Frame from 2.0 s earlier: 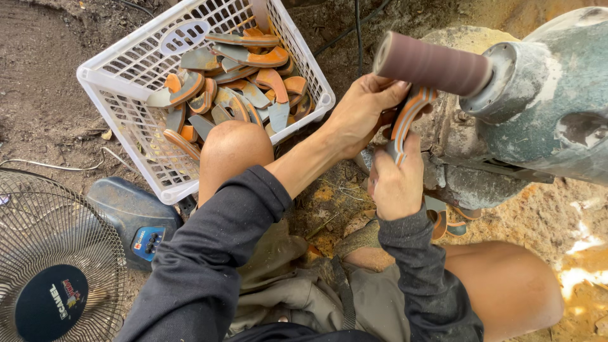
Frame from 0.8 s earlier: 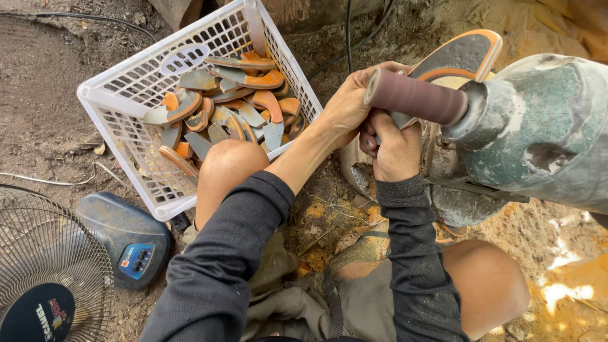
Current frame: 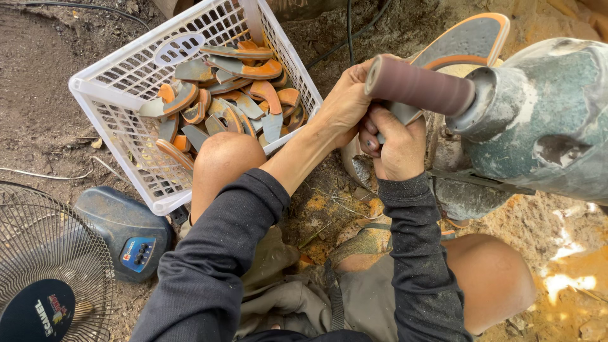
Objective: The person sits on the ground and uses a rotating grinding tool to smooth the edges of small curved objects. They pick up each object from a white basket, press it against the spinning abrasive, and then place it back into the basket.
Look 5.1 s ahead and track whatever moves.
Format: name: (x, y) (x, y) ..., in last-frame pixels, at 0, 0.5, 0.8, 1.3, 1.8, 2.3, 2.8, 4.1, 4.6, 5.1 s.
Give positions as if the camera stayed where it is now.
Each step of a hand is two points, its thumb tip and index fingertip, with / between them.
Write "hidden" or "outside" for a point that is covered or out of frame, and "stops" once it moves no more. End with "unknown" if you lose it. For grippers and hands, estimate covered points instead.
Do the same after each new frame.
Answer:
curved grey and orange knife-shaped piece: (441, 57) (412, 84) (409, 61) (413, 65) (418, 69) (376, 139) (390, 119) (406, 113) (401, 122) (399, 140)
left hand: (397, 75)/(405, 70) (389, 95)/(397, 92) (395, 91)/(399, 93) (401, 83)/(411, 72) (400, 97)/(409, 95) (370, 128)/(369, 122) (352, 96)/(350, 79) (407, 68)/(416, 50) (403, 78)/(409, 61) (398, 94)/(409, 93)
right hand: (375, 108)/(376, 110) (379, 133)/(376, 127) (395, 126)/(396, 116) (396, 118)/(395, 116) (395, 128)/(391, 131) (409, 142)/(403, 127) (413, 158)/(415, 145) (380, 115)/(378, 134) (377, 122)/(374, 139) (373, 145)/(369, 162)

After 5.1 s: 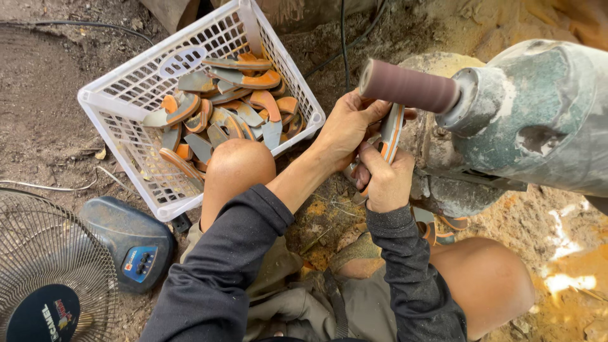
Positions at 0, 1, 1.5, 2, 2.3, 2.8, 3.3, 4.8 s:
curved grey and orange knife-shaped piece: (390, 141) (395, 123) (391, 152) (392, 131) (400, 114) (393, 140) (392, 137) (385, 152)
left hand: (388, 98)/(399, 97) (388, 84)/(399, 73) (390, 111)/(403, 105) (388, 96)/(398, 91) (388, 64)/(406, 59) (391, 104)/(403, 98) (388, 97)/(393, 84) (384, 103)/(398, 107)
right hand: (367, 146)/(364, 161) (370, 130)/(368, 148) (367, 162)/(364, 177) (377, 148)/(381, 158) (383, 125)/(386, 129) (378, 160)/(378, 164) (372, 137)/(368, 143) (393, 137)/(375, 135)

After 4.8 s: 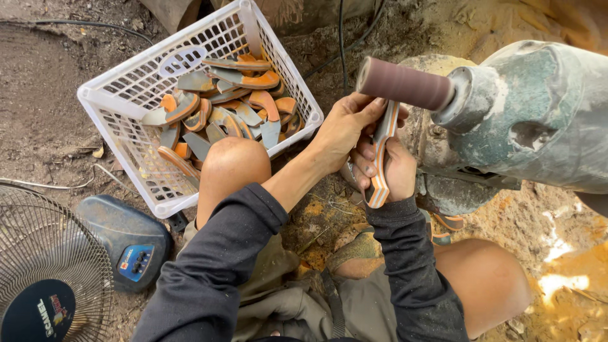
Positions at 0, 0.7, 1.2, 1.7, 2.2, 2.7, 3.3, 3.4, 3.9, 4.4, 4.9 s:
curved grey and orange knife-shaped piece: (383, 147) (394, 112) (390, 121) (382, 145) (383, 162) (397, 127) (399, 135) (399, 139) (394, 169) (386, 133) (390, 113)
left hand: (382, 99)/(397, 103) (399, 65)/(409, 52) (391, 81)/(396, 80) (389, 102)/(403, 102) (387, 111)/(410, 103) (386, 79)/(400, 83) (393, 83)/(402, 80) (392, 90)/(405, 89) (381, 125)/(398, 106) (382, 89)/(389, 69) (392, 63)/(400, 50)
right hand: (391, 133)/(374, 130) (413, 88)/(388, 87) (401, 108)/(384, 106) (395, 134)/(375, 135) (403, 145)/(382, 152) (414, 102)/(400, 102) (416, 109)/(403, 108) (419, 116)/(402, 118) (409, 155)/(388, 150) (402, 115)/(375, 118) (406, 96)/(380, 93)

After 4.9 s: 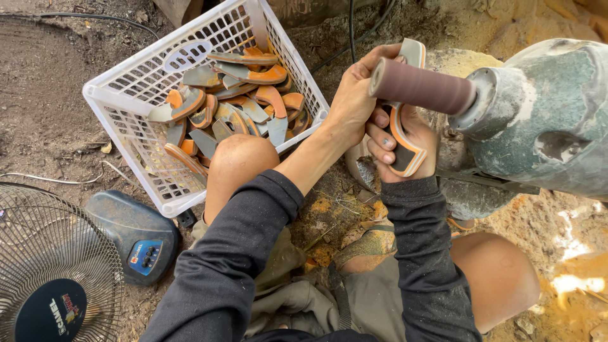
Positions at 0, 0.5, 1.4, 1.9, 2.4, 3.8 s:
curved grey and orange knife-shaped piece: (399, 119) (383, 158) (422, 214) (440, 225) stops
curved grey and orange knife-shaped piece: (277, 113) (277, 113) (271, 109) (301, 72) (388, 147) (390, 137)
left hand: (401, 64)/(410, 50) (394, 114)/(403, 98) (283, 103)/(271, 86) (297, 70)/(289, 40) (385, 138)/(410, 105) (390, 101)/(404, 105)
right hand: (415, 99)/(388, 97) (398, 146)/(372, 153) (404, 222)/(411, 210) (329, 203)/(344, 163) (359, 162)/(362, 156) (364, 162)/(366, 156)

